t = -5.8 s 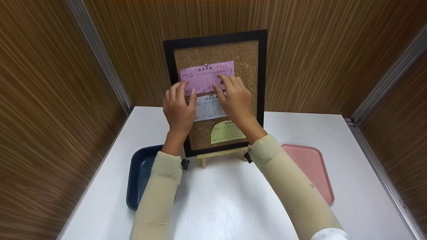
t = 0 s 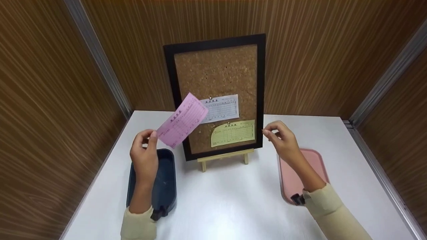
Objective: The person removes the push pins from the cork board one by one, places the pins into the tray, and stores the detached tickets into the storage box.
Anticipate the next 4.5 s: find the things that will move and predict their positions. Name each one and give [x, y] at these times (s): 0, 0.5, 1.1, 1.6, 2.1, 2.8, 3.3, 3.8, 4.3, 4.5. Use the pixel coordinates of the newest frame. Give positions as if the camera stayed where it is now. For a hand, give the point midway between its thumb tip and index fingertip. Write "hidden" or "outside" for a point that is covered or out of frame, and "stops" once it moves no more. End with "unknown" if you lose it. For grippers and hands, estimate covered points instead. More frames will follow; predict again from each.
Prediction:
pink paper ticket: hidden [165, 142] [151, 169] [153, 178] [158, 179] [163, 181] stops
small metal push pin: hidden [283, 145] [291, 159] [295, 167] hidden hidden [298, 181] stops

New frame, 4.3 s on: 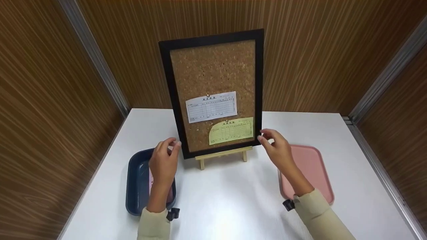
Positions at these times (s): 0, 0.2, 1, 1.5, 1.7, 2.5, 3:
left hand: [182, 140] [183, 134] [192, 112] [192, 104] stops
right hand: [263, 133] [256, 127] [228, 106] [217, 99] [214, 97] stops

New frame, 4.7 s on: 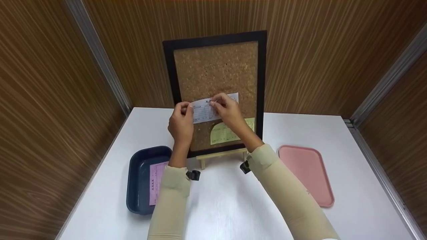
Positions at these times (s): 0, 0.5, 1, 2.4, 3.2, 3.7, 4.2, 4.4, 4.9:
white paper ticket: [209, 110] [213, 109] [211, 111] [157, 161] [152, 174] [159, 178] stops
small metal push pin: [211, 101] [217, 101] [232, 107] [301, 163] [301, 175] [302, 179] [302, 184] stops
left hand: [194, 103] [196, 105] [192, 113] [139, 172] [144, 181] [147, 179] [155, 173] [161, 168] [186, 155]
right hand: [215, 101] [221, 101] [236, 107] [305, 160] [304, 173] [308, 177] [308, 172] [303, 166] [282, 152]

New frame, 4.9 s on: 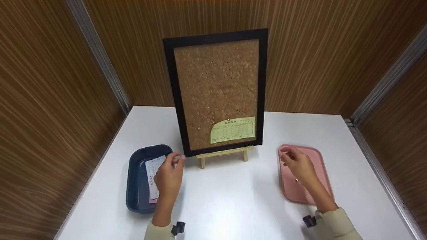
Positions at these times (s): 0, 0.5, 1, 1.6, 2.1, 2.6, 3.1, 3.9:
left hand: [186, 154] [204, 143] [214, 131] [219, 126] [218, 124] stops
right hand: [282, 151] [261, 139] [245, 128] [235, 122] [232, 120] [233, 120] [232, 120] [235, 123]

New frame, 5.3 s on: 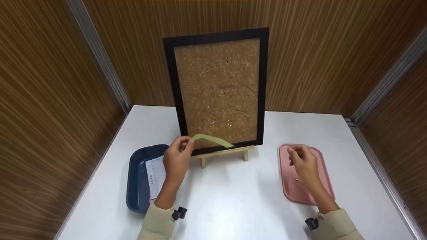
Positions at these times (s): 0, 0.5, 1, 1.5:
yellow paper ticket: [212, 139] [180, 154] [155, 156] [155, 167]
small metal push pin: [289, 148] [298, 160] [298, 162] [300, 166]
left hand: [195, 138] [163, 153] [143, 165] [143, 175]
right hand: [292, 147] [302, 158] [301, 160] [303, 163]

